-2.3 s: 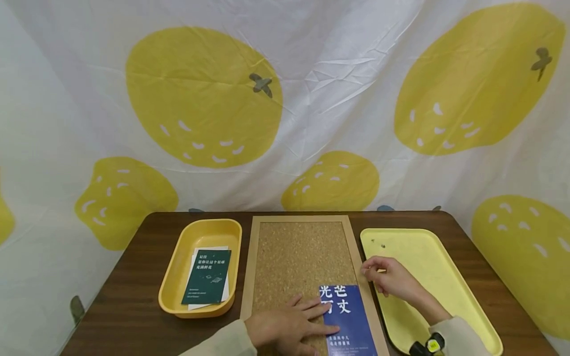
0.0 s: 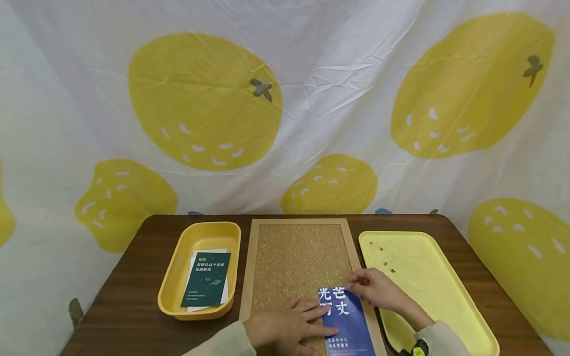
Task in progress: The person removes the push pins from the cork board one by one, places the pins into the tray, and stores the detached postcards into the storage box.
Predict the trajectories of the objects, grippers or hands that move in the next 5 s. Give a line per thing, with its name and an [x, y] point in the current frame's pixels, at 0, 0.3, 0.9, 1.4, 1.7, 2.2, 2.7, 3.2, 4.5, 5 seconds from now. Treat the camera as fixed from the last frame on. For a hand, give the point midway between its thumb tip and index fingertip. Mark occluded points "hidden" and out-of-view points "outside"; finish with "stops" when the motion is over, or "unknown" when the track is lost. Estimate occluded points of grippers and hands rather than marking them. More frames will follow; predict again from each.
right hand: [346, 281] [345, 279] [345, 283] [344, 291] stops

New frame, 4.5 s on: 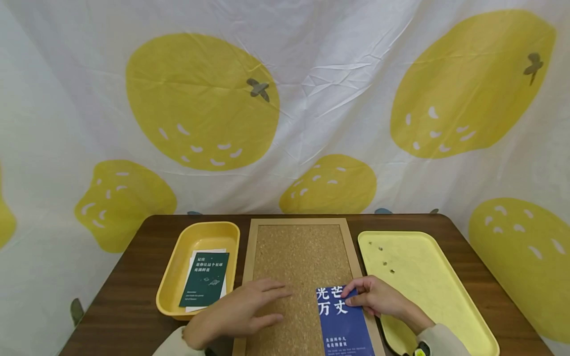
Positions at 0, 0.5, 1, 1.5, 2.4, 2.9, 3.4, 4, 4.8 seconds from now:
left hand: [292, 297] [271, 277] [248, 263] [218, 253] [191, 251] [188, 253] [190, 257] [191, 260] [192, 262]

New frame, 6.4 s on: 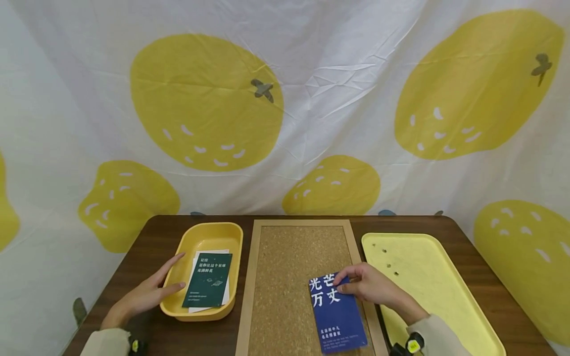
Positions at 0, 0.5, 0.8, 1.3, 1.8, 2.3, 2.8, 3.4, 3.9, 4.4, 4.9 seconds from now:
blue postcard with white Chinese characters: [337, 311] [323, 299] [316, 292] [303, 283] [286, 278] [277, 277] [269, 274] [257, 274] [245, 272] [233, 271] [219, 270]
right hand: [336, 282] [325, 271] [319, 264] [308, 256] [293, 251] [283, 250] [277, 248] [266, 248] [256, 247] [245, 245] [232, 244]

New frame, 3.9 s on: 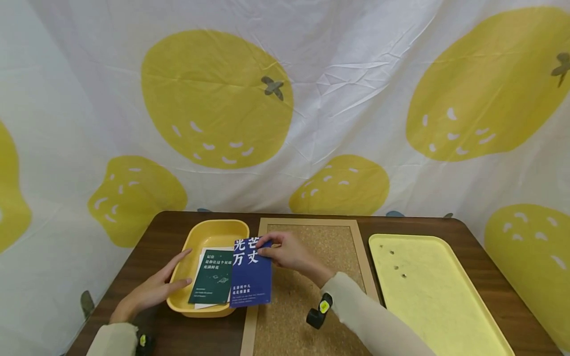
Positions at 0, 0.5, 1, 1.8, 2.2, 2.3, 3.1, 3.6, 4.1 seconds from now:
blue postcard with white Chinese characters: [252, 271] [240, 269] [226, 267] [212, 270] [211, 274] [210, 274] [210, 276] [210, 277] hidden
right hand: [263, 246] [251, 244] [239, 242] [224, 246] stops

